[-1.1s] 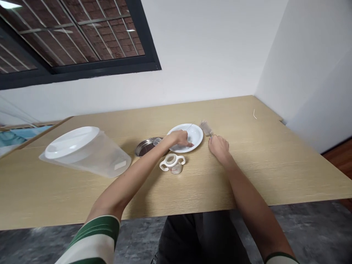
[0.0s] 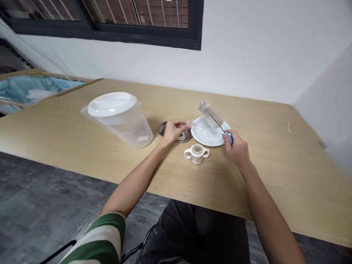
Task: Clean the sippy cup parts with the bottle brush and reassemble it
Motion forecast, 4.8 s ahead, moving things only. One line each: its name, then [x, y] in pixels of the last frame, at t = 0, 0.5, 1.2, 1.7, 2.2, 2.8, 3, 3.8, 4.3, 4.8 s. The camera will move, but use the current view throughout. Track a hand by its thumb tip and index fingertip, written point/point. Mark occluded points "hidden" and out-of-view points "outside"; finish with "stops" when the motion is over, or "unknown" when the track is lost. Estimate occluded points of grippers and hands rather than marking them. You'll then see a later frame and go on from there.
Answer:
blue-handled bottle brush: [216, 122] [220, 123] [210, 129] [211, 128] [214, 126] [215, 124] [216, 123] [212, 128] stops
clear silicone spout: [189, 124] [188, 122] [188, 122] [189, 121] [191, 122] [187, 118] [185, 118] stops
left hand: [192, 127]/[188, 125] [192, 124]/[188, 127] [191, 125]/[187, 124] [191, 125]/[187, 121] [192, 126]/[188, 121] [189, 122]/[185, 119] [188, 122]/[184, 119] [185, 123]/[184, 116] [183, 122]/[183, 118] [185, 122]/[182, 114]
right hand: [224, 136]/[225, 133] [227, 135]/[227, 137] [221, 138]/[223, 140] [222, 138]/[223, 140] [224, 137]/[225, 138] [225, 137]/[226, 139] [226, 137]/[227, 139] [223, 139]/[224, 140] stops

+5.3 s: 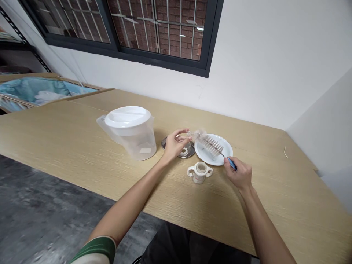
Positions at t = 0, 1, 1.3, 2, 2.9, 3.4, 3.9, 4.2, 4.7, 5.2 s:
left hand: [192, 139]/[189, 130] [193, 143]/[195, 136] [194, 142]/[194, 134] [193, 140]/[191, 137] stops

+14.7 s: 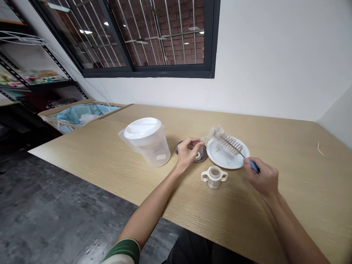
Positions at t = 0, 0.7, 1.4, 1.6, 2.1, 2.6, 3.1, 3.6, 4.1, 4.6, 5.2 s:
blue-handled bottle brush: [234, 147] [232, 149] [235, 147] [231, 150] [234, 151] [233, 149] [246, 142] [249, 139] [262, 145] [258, 152] [250, 161]
clear silicone spout: [203, 140] [203, 140] [202, 137] [203, 139] [203, 139] [206, 141] [197, 144] [199, 147] stops
left hand: [203, 143]/[200, 141] [203, 142]/[200, 141] [202, 141]/[199, 139] [203, 142]/[200, 139] [202, 142]/[199, 139] [205, 144]/[202, 140] [197, 141]/[193, 138] [184, 146]/[183, 143] [189, 146]/[184, 143] [194, 142]/[191, 141] [197, 142]/[195, 145]
right hand: [246, 161]/[247, 162] [245, 161]/[246, 163] [247, 161]/[248, 162] [244, 163]/[245, 164] [246, 164]/[246, 164] [244, 161]/[245, 162] [254, 157]/[255, 158] [259, 155]/[260, 157] [266, 155]/[268, 159] [261, 158]/[264, 162] [265, 149]/[266, 155]

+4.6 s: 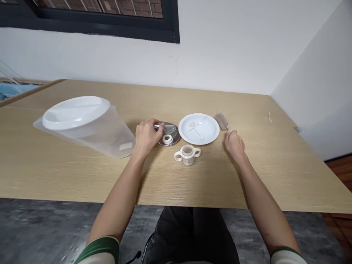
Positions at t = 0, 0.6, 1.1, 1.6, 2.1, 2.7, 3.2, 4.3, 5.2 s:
blue-handled bottle brush: [225, 127] [219, 136] stops
thin wire straw brush: [200, 122] [200, 122] [200, 122] [200, 121] [197, 117] [244, 101] [251, 98] [240, 77] [226, 88]
straw with white weighted ball: [196, 131] [196, 131] [196, 131] [196, 131] [196, 131] [195, 132] [194, 132] [203, 105] [206, 109]
left hand: [162, 125]/[159, 124] [165, 124]/[165, 128] [171, 127]/[169, 132] [172, 127]/[171, 133] [173, 126]/[170, 131] [196, 130]/[200, 129] [193, 134]/[199, 135] [203, 103]/[205, 108] [206, 107]/[208, 113]
right hand: [228, 132]/[230, 136] [231, 124]/[232, 129] [211, 109]/[216, 114] [207, 108]/[210, 114] [198, 105]/[204, 113] [255, 76]/[251, 93] [267, 71]/[259, 90] [299, 41]/[271, 66] [245, 67]/[235, 83]

